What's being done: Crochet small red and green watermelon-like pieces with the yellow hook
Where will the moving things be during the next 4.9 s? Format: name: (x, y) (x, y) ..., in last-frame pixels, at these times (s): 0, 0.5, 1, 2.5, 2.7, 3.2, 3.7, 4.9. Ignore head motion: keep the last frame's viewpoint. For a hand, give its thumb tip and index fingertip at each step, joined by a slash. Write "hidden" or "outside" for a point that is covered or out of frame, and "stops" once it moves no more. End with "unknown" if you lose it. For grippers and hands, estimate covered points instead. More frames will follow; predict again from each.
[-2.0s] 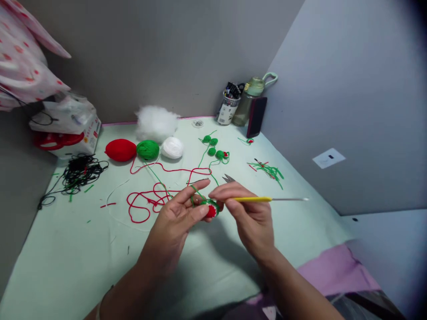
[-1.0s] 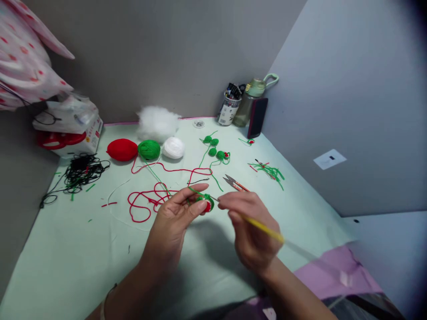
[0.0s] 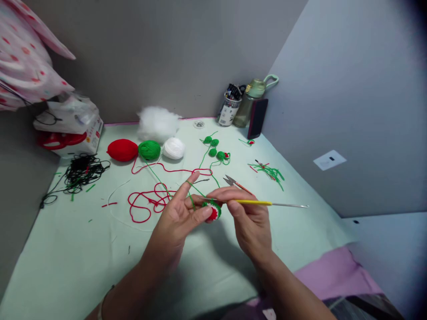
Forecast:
yellow crochet hook: (256, 203) (266, 200) (271, 202) (259, 187) (265, 195) (243, 273) (247, 278) (262, 228)
red and green crochet watermelon piece: (213, 212) (209, 210) (208, 208) (213, 213) (211, 211) (203, 203) (205, 204) (207, 205)
green yarn strand: (192, 186) (188, 186) (193, 188) (195, 191) (194, 191) (190, 192) (191, 198) (192, 190)
left hand: (213, 203)/(195, 172) (209, 200)/(196, 173) (209, 201)/(204, 181) (210, 201)/(210, 186) (208, 202)/(209, 185) (203, 202)/(202, 184) (203, 205)/(202, 188) (206, 196)/(202, 183)
right hand: (229, 199)/(219, 199) (238, 200)/(224, 201) (237, 202)/(223, 201) (240, 192)/(227, 198) (237, 199)/(225, 202) (214, 227)/(203, 227) (214, 227)/(202, 230) (229, 211)/(215, 209)

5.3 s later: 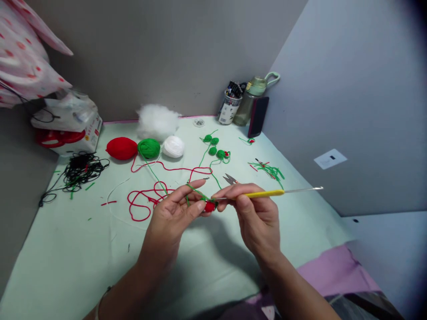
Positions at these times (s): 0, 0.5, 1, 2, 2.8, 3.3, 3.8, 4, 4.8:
yellow crochet hook: (264, 194) (268, 224) (259, 232) (259, 207) (254, 204) (233, 236) (271, 194) (247, 198) (269, 197)
red and green crochet watermelon piece: (209, 205) (207, 205) (203, 201) (211, 215) (210, 214) (208, 217) (201, 210) (208, 215) (197, 214)
left hand: (207, 199)/(204, 183) (206, 199)/(202, 185) (202, 199)/(196, 181) (215, 205)/(208, 177) (211, 202)/(204, 179) (208, 199)/(202, 178) (207, 198)/(206, 181) (212, 200)/(206, 180) (207, 199)/(202, 178)
right hand: (239, 195)/(227, 197) (230, 210)/(215, 210) (222, 215)/(207, 214) (226, 204)/(216, 204) (224, 203)/(211, 202) (220, 204)/(207, 202) (237, 195)/(225, 196) (223, 195)/(211, 197) (234, 198)/(221, 199)

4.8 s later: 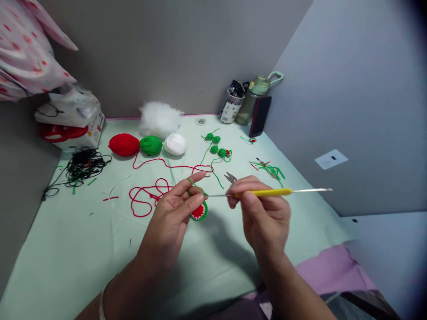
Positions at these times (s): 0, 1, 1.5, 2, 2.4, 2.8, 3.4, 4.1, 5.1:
yellow crochet hook: (271, 193) (144, 148) (162, 163) (196, 195) (217, 208) (239, 215) (241, 213) (248, 187) (239, 239)
red and green crochet watermelon piece: (199, 210) (138, 191) (154, 198) (170, 228) (188, 245) (206, 249) (209, 228) (212, 221) (207, 212)
orange thread snips: (232, 179) (234, 180) (211, 193) (203, 232) (217, 249) (209, 264) (214, 227) stops
green yarn strand: (193, 182) (162, 194) (172, 198) (178, 212) (187, 226) (178, 180) stops
left hand: (210, 194)/(204, 175) (142, 159)/(140, 166) (158, 165)/(154, 169) (181, 190)/(173, 196) (202, 212)/(194, 215) (216, 215)/(209, 222) (215, 208)/(206, 191) (212, 214)/(206, 207) (205, 211)/(200, 205)
right hand: (236, 194)/(223, 194) (234, 184)/(234, 181) (213, 197)/(208, 195) (192, 260)/(188, 242) (208, 292)/(206, 266) (213, 294)/(216, 280) (221, 212)/(207, 209) (232, 185)/(223, 194) (217, 222)/(204, 221)

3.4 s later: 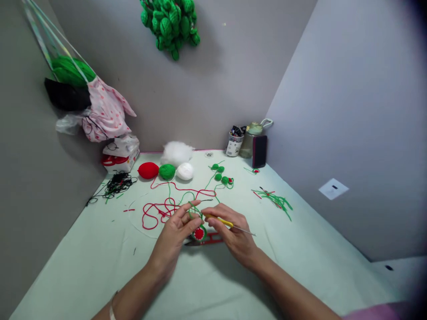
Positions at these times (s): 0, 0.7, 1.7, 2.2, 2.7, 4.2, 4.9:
yellow crochet hook: (226, 222) (235, 202) (224, 248) (229, 246) (225, 220) (233, 216) (239, 209)
red and green crochet watermelon piece: (199, 234) (203, 231) (200, 221) (198, 223) (200, 227) (211, 221) (219, 212)
left hand: (204, 215)/(200, 203) (204, 223)/(201, 219) (198, 218)/(196, 216) (195, 215)/(195, 221) (202, 224)/(204, 231) (212, 225)/(209, 228) (190, 216)/(190, 228)
right hand: (208, 218)/(199, 216) (222, 200)/(215, 208) (207, 232)/(196, 228) (209, 233)/(197, 226) (208, 224)/(202, 224) (218, 216)/(212, 218) (226, 207)/(219, 209)

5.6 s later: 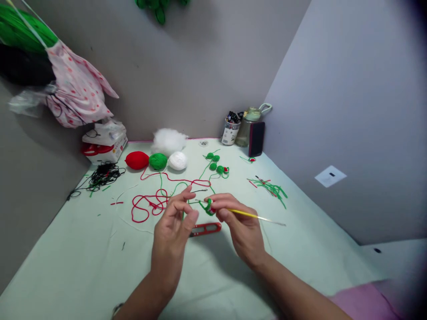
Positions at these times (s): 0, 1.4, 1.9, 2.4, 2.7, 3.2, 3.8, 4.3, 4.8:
yellow crochet hook: (246, 214) (243, 208) (247, 212) (236, 206) (235, 210) (234, 208) (234, 211) (233, 210) (226, 206)
red and green crochet watermelon piece: (209, 207) (204, 215) (214, 223) (205, 216) (204, 221) (206, 224) (204, 224) (205, 226) (208, 225)
left hand: (193, 206)/(190, 216) (204, 213)/(193, 215) (214, 221)/(212, 223) (204, 211)/(206, 218) (204, 211)/(203, 216) (208, 218)/(205, 219) (206, 216)/(203, 213) (206, 221)/(203, 221) (207, 221)/(204, 222)
right hand: (219, 208)/(211, 208) (221, 208)/(212, 209) (220, 206)/(213, 208) (208, 212)/(210, 208) (207, 216)/(208, 212) (208, 218)/(211, 216) (207, 218)/(209, 217) (207, 220)/(212, 220) (209, 218)/(215, 216)

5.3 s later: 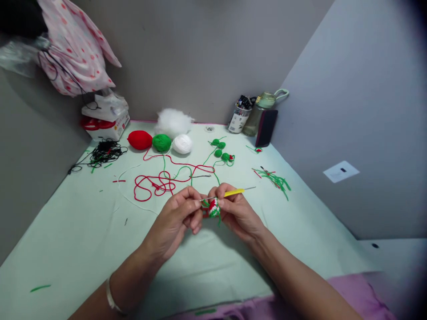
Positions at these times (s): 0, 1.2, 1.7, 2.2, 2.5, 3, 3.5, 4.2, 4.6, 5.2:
yellow crochet hook: (235, 192) (242, 209) (238, 207) (241, 208) (238, 210) (240, 205) (242, 210) (244, 220) (246, 222) (245, 209)
red and green crochet watermelon piece: (212, 208) (210, 201) (207, 201) (208, 202) (204, 201) (206, 204) (206, 207) (205, 208) (209, 206) (207, 204)
green yarn strand: (180, 171) (180, 171) (180, 171) (180, 171) (180, 171) (180, 171) (180, 171) (190, 187) (195, 193) (193, 187)
left hand: (207, 199)/(198, 204) (206, 201)/(205, 203) (201, 200)/(201, 201) (207, 203)/(203, 199) (204, 199)/(201, 200) (203, 194)/(202, 200) (201, 191)/(200, 202) (169, 179)/(178, 182) (203, 201)/(214, 196) (207, 196)/(204, 180)
right hand: (217, 201)/(222, 200) (209, 200)/(208, 200) (206, 204)/(206, 203) (209, 202)/(206, 201) (207, 203)/(207, 199) (211, 197)/(208, 200) (210, 205)/(215, 204) (210, 209)/(211, 212) (213, 207)/(213, 211) (215, 203)/(213, 200)

